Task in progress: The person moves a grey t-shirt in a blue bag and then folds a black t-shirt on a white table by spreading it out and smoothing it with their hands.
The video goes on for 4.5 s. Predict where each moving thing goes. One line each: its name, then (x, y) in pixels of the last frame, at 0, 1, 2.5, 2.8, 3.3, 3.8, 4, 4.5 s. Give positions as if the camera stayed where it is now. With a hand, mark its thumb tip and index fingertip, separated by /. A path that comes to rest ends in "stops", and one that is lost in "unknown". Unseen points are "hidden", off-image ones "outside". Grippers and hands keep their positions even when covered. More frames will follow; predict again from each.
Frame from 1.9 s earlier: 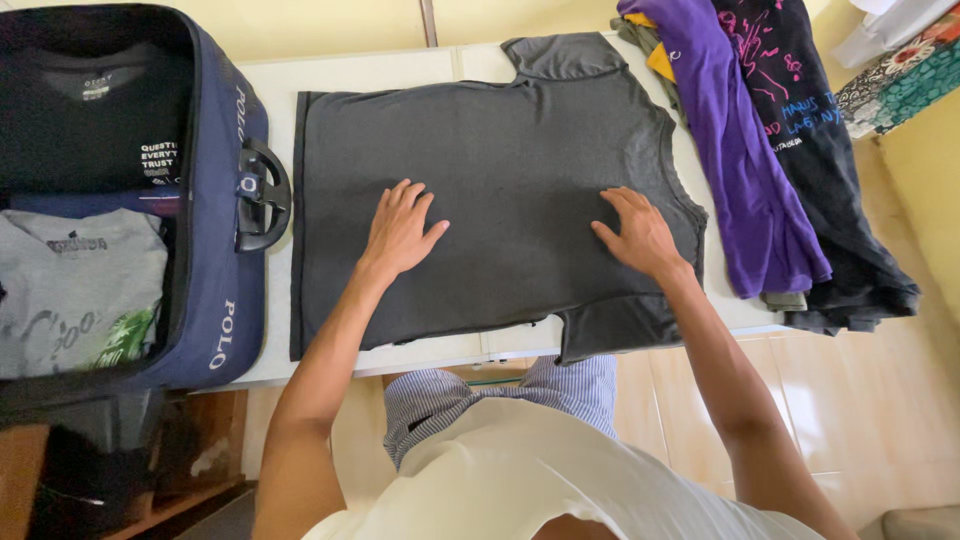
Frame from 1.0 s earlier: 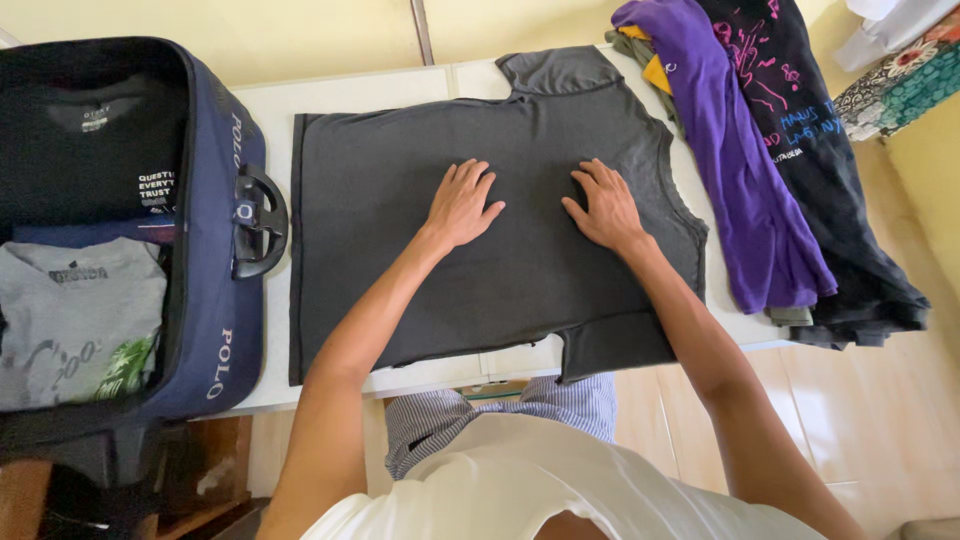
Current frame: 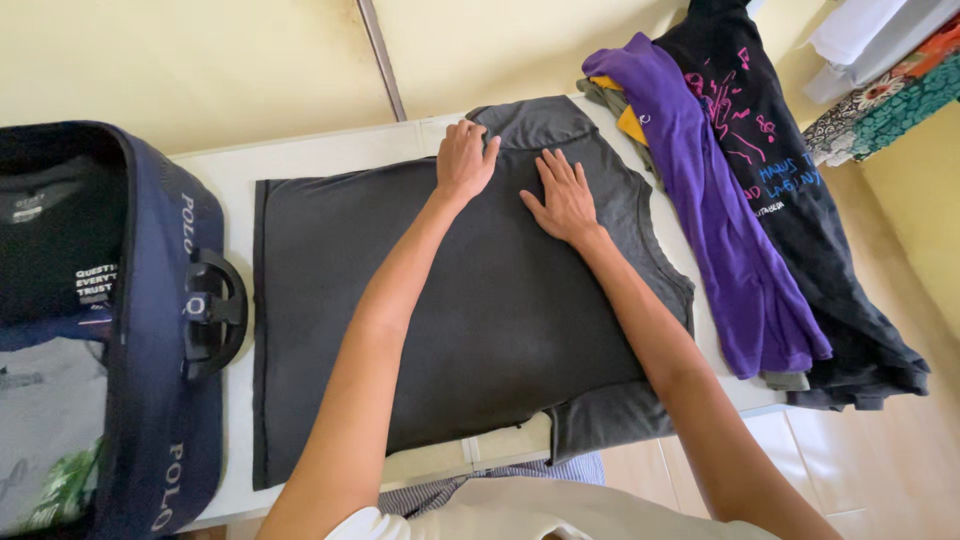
dark grey-black t-shirt: (471, 291) (469, 292) (459, 290) (461, 288) (459, 286) (472, 272) (471, 278) (478, 290)
left hand: (497, 140)/(483, 132) (502, 121)/(496, 117) (514, 190)/(517, 183) (513, 186)/(514, 176) (507, 186)/(509, 181) (498, 199)/(502, 195) (481, 199)/(486, 193) (490, 166)/(495, 156)
right hand: (523, 195)/(541, 157) (519, 190)/(540, 153) (544, 127)/(542, 122) (568, 126)/(564, 123) (594, 179)/(594, 165) (605, 210)/(606, 202) (618, 203)/(606, 188) (607, 134)/(602, 119)

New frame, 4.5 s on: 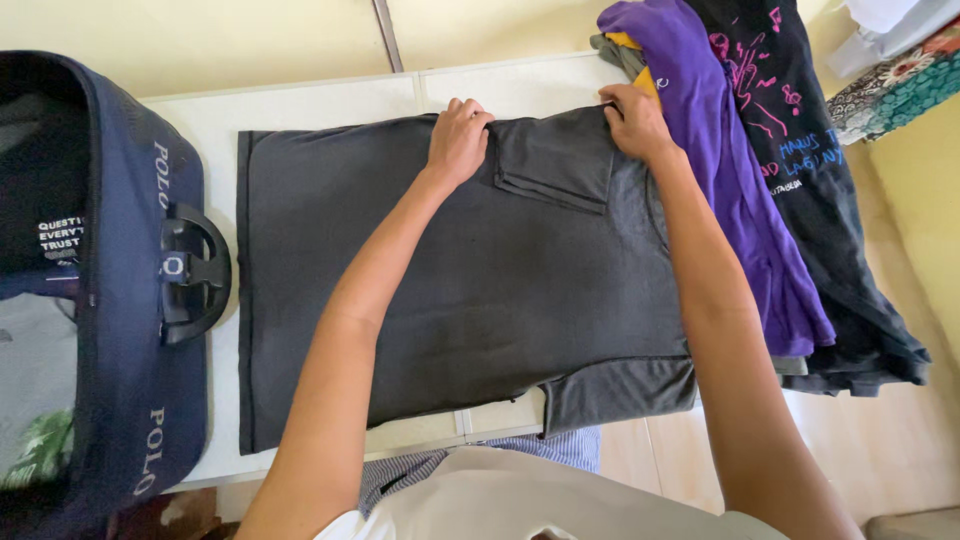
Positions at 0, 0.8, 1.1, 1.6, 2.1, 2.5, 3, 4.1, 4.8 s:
left hand: (486, 133)/(491, 123) (529, 161)/(513, 118) (526, 162)/(508, 119) (525, 167)/(508, 122) (516, 166)/(495, 122) (414, 172)/(387, 132) (342, 159)/(313, 123) (347, 139)/(319, 107) (403, 149)/(378, 113)
right hand: (607, 109)/(604, 93) (542, 148)/(538, 113) (567, 146)/(584, 102) (536, 155)/(542, 116) (537, 153)/(557, 111) (541, 151)/(560, 109) unknown

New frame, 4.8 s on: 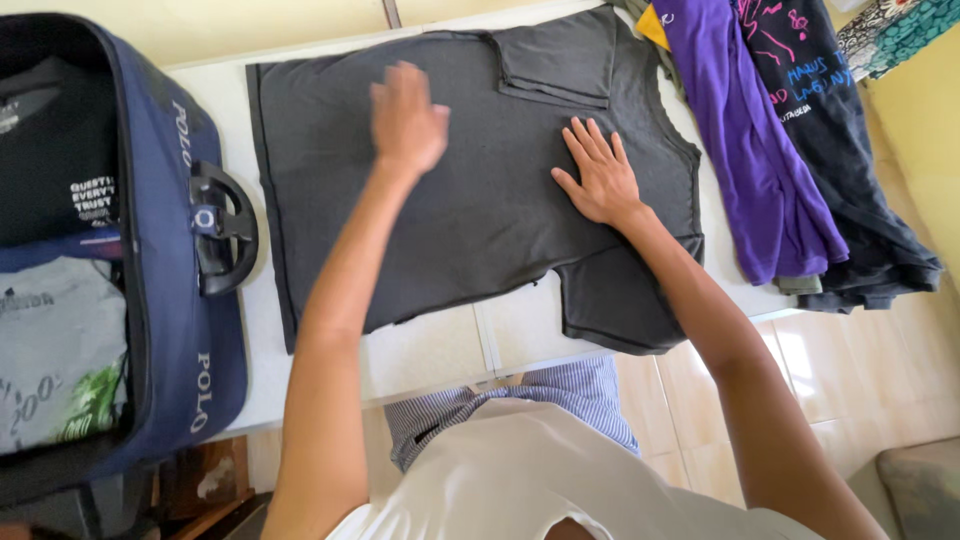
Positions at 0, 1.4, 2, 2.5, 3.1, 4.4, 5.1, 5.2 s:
dark grey-black t-shirt: (480, 168) (480, 168) (480, 168) (517, 221) (518, 219) (531, 198) (521, 168) (524, 164)
left hand: (443, 113)/(417, 74) (376, 226)/(340, 192) (477, 274)/(474, 249) (587, 341)/(593, 323) (601, 371)/(601, 348) (615, 261)/(616, 249) (591, 195)/(585, 186) (589, 197)/(583, 183)
right hand: (556, 175)/(569, 130) (576, 197)/(590, 158) (664, 292)/(666, 271) (694, 383)/(698, 358) (683, 390)/(699, 363) (741, 214)/(729, 209) (696, 140)/(688, 136) (699, 147)/(685, 134)

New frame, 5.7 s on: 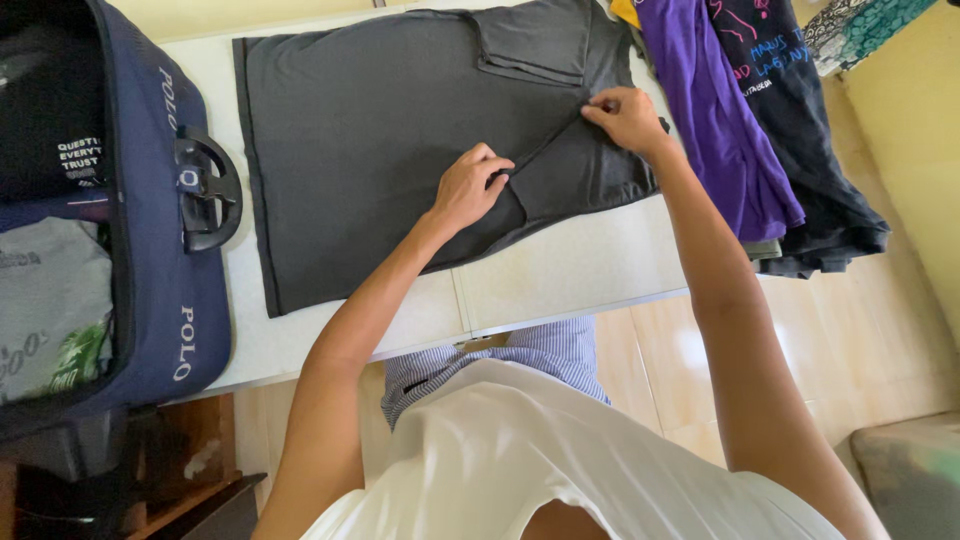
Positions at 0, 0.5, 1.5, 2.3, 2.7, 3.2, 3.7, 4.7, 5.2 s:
dark grey-black t-shirt: (446, 143) (439, 151) (442, 172) (408, 175) stops
left hand: (505, 178)/(510, 166) (510, 215)/(508, 197) (520, 250)/(517, 247) (535, 232)/(510, 180) (536, 231)/(511, 180) (534, 228)/(509, 175) (514, 199)/(491, 152) (336, 260)/(289, 221) (332, 267)/(286, 227)
right hand: (587, 116)/(594, 103) (637, 157)/(644, 141) (665, 198)/(651, 192) (548, 182)/(549, 130) (538, 174)/(543, 128) (594, 189)/(615, 140) (594, 190)/(614, 144) (586, 204)/(606, 158) (586, 216)/(606, 171)

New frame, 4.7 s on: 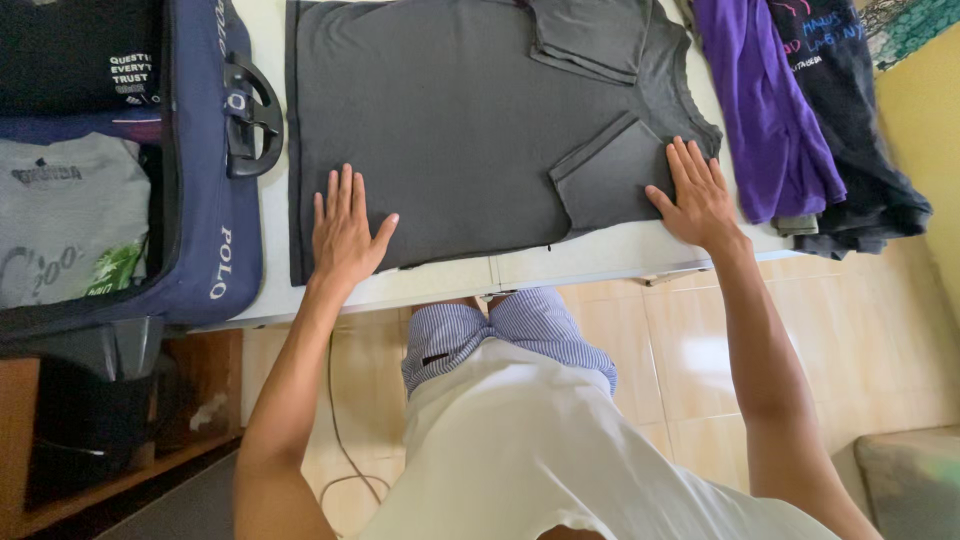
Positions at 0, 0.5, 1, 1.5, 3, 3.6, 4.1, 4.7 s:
left hand: (395, 217)/(354, 174) (391, 223)/(351, 179) (390, 224)/(349, 179) (526, 126)/(505, 83) (375, 79)/(339, 41) (376, 83)/(341, 43) (371, 83)/(342, 50) (334, 43)/(337, 45)
right hand: (650, 188)/(675, 144) (647, 200)/(673, 157) (646, 201)/(673, 155) (611, 110)/(621, 75) (594, 84)/(620, 45) (593, 88)/(619, 48) (593, 95)/(620, 57) (630, 75)/(617, 52)

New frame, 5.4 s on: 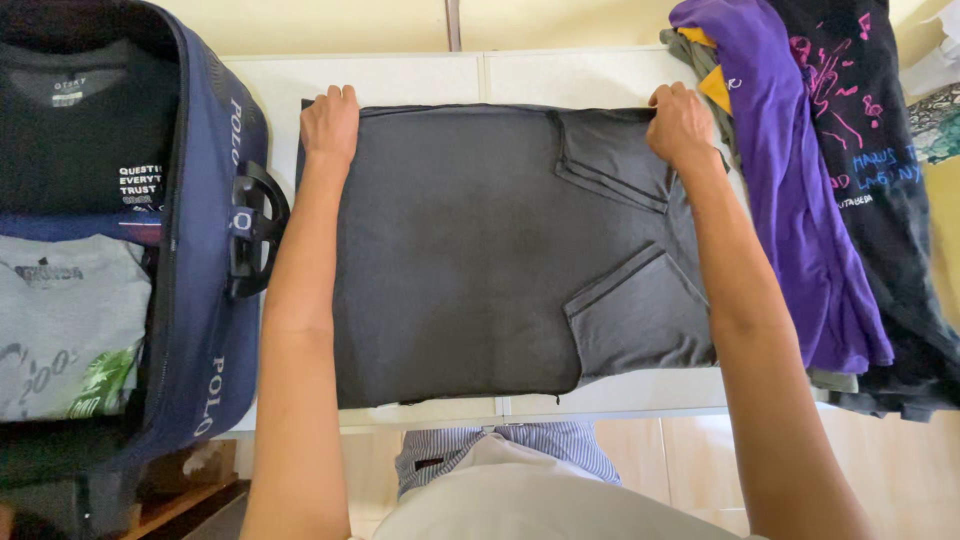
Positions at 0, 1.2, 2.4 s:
dark grey-black t-shirt: (511, 252) (504, 280) (503, 306)
left hand: (341, 111)/(344, 106) (314, 182)/(311, 175) (344, 213)/(341, 203)
right hand: (660, 117)/(656, 105) (663, 158)/(672, 145) (689, 178)/(688, 167)

